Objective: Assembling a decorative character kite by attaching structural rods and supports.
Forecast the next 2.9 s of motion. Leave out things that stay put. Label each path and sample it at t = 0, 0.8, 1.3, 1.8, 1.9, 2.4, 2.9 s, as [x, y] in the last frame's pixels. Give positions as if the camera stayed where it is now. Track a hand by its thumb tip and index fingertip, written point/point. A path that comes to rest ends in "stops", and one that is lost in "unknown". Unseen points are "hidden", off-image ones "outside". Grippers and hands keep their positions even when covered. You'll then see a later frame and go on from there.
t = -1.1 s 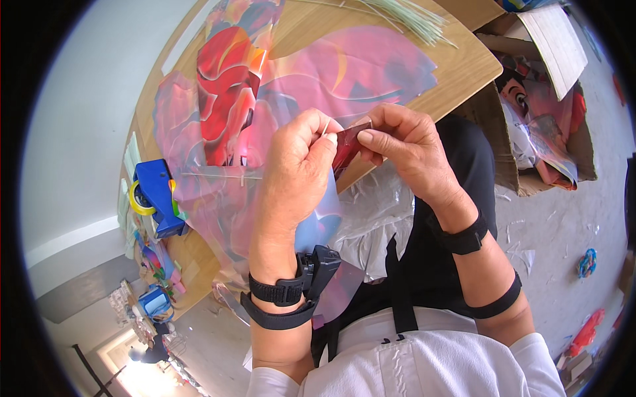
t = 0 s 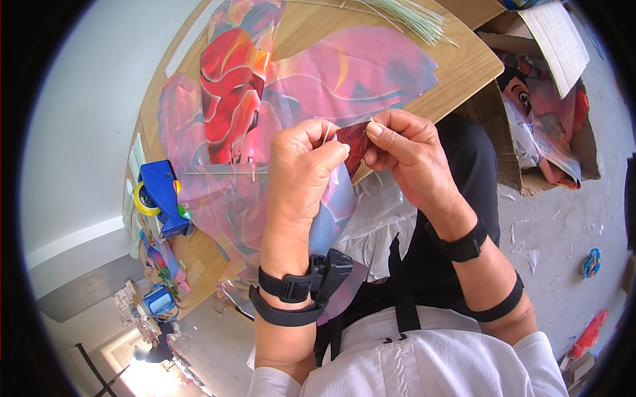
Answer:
pink printed character kite sheet: [273, 149] [271, 148] [271, 147] [286, 161] [286, 169] [309, 181] [318, 177]
red patterned kite panel: [231, 91] [231, 91] [231, 91] [231, 91] [231, 91] [231, 91] [226, 104]
left hand: [344, 143]/[347, 144] [342, 144]/[347, 144] [338, 133]/[344, 138] [385, 168]/[383, 165] [392, 183]/[394, 155] [253, 174]/[244, 152] [272, 135]/[267, 132]
right hand: [370, 122]/[363, 135] [374, 120]/[367, 130] [374, 131]/[369, 129] [385, 127]/[377, 140] [394, 128]/[382, 132] [448, 108]/[435, 104] [454, 100]/[439, 95]

